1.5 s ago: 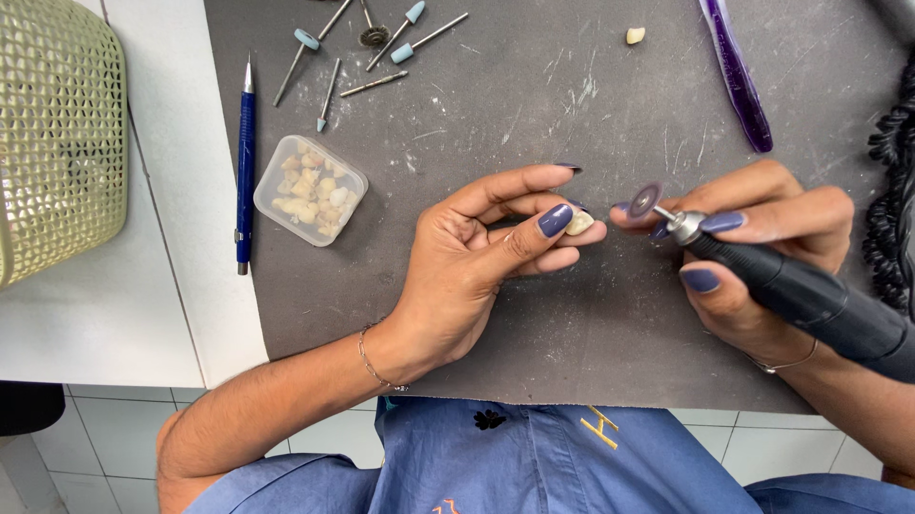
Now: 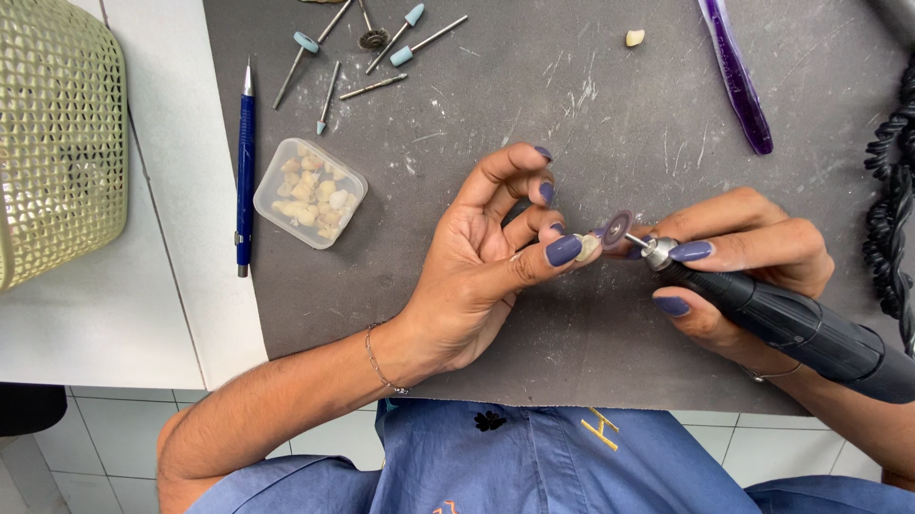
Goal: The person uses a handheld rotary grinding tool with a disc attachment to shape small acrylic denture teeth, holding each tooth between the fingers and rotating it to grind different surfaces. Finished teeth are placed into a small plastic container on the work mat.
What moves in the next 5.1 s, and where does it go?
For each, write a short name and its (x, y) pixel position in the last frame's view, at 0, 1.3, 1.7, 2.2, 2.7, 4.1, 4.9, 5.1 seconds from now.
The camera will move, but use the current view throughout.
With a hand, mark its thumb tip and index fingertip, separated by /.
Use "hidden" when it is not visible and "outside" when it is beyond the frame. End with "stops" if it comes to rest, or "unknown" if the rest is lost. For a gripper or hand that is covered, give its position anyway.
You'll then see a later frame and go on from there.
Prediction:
black rotary grinding tool: (772, 313) (770, 296) (769, 292) (772, 293) (783, 277) (785, 269) (785, 260) (791, 261)
small acrylic denture tooth: (588, 248) (575, 239) (574, 224) (579, 220) (563, 207) (588, 246) (594, 253) (587, 239)
left hand: (563, 259)/(541, 165) (547, 234)/(527, 164) (545, 222)/(544, 171) (553, 226)/(571, 196) (534, 215)/(548, 169) (555, 256)/(559, 203) (553, 261)/(543, 205) (559, 261)/(546, 202)
right hand: (662, 301)/(706, 250) (661, 288)/(689, 243) (657, 283)/(683, 234) (661, 283)/(688, 231) (671, 258)/(696, 212) (687, 275)/(697, 236) (692, 269)/(700, 239) (703, 268)/(707, 233)

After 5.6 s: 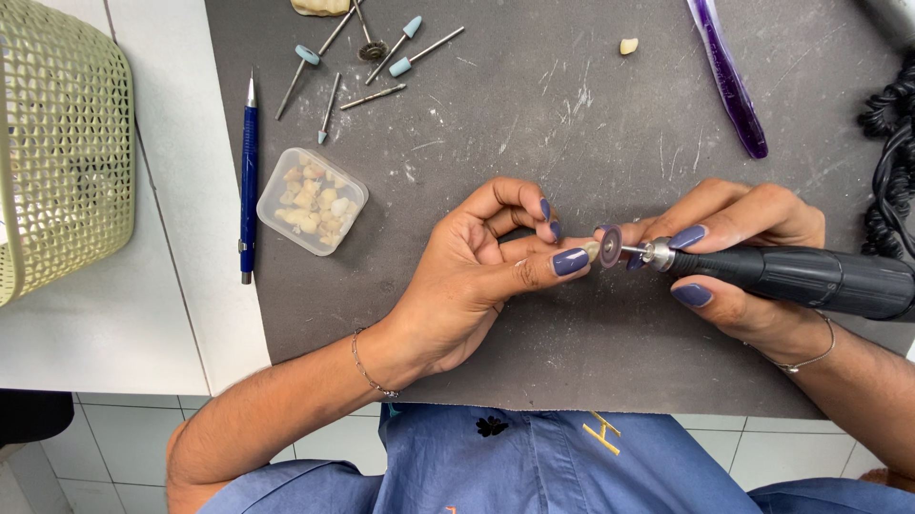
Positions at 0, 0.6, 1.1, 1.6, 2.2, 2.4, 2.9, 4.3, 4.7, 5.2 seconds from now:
black rotary grinding tool: (783, 274) (784, 244) (783, 237) stops
left hand: (559, 265)/(545, 214) (568, 272)/(556, 230) (570, 275)/(554, 231) stops
right hand: (683, 280)/(696, 248) (701, 273)/(689, 248) (701, 269)/(685, 246) (703, 264)/(691, 243) (701, 265)/(687, 247) (698, 266)/(684, 247) (700, 259)/(693, 244) (704, 255)/(698, 241) (702, 258)/(693, 242) (697, 262)/(685, 244)

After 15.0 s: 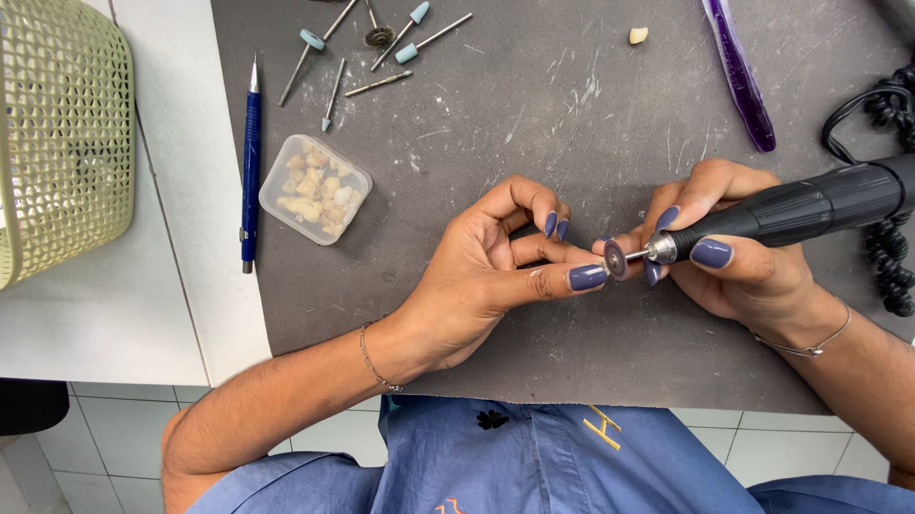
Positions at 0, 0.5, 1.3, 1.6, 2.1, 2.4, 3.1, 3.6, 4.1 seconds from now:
black rotary grinding tool: (781, 213) (794, 206) (803, 200) (804, 198) (802, 201) (801, 199) (803, 215) (802, 204) (795, 204)
small acrylic denture tooth: (605, 267) (606, 259) (567, 186) (572, 196) (577, 228) (580, 233) (582, 234) (577, 216) (570, 210)
left hand: (578, 277)/(548, 231) (576, 272)/(550, 225) (533, 199)/(514, 176) (537, 208)/(530, 180) (545, 223)/(545, 190) (550, 224)/(550, 195) (551, 237)/(553, 194) (541, 213)/(558, 169) (541, 214)/(552, 174)
right hand: (702, 243)/(685, 234) (719, 236)/(696, 220) (732, 203)/(714, 191) (738, 202)/(715, 192) (736, 205)/(714, 195) (736, 204)/(714, 195) (738, 237)/(715, 220) (735, 224)/(714, 212) (723, 224)/(702, 211)

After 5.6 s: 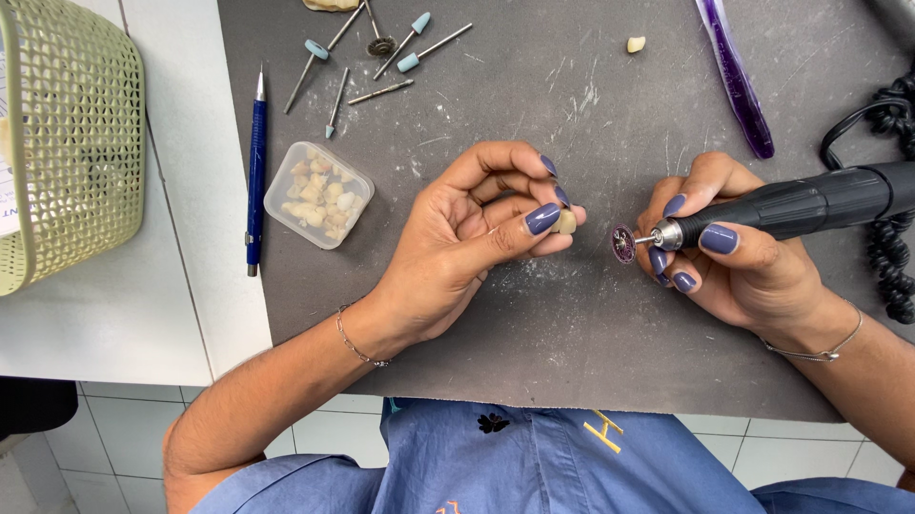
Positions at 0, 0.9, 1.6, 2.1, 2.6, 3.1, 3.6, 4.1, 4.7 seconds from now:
black rotary grinding tool: (786, 208) (785, 210) (790, 232) (791, 233) (790, 237) (783, 244) (781, 247) (785, 244) (791, 239)
small acrylic denture tooth: (566, 221) (573, 230) (581, 242) (587, 248) (601, 269) (600, 265) (606, 275) stops
left hand: (538, 222)/(546, 170) (545, 232)/(558, 174) (551, 245)/(564, 200) (559, 256)/(562, 207) (572, 272)/(577, 196) (570, 268)/(575, 181) (579, 279)/(580, 182) stops
right hand: (713, 233)/(689, 222) (714, 235)/(692, 226) (720, 277)/(700, 258) (722, 276)/(701, 256) (713, 276)/(699, 265) (698, 282)/(692, 271) (692, 284)/(682, 267) (696, 286)/(691, 274) (707, 276)/(701, 268)

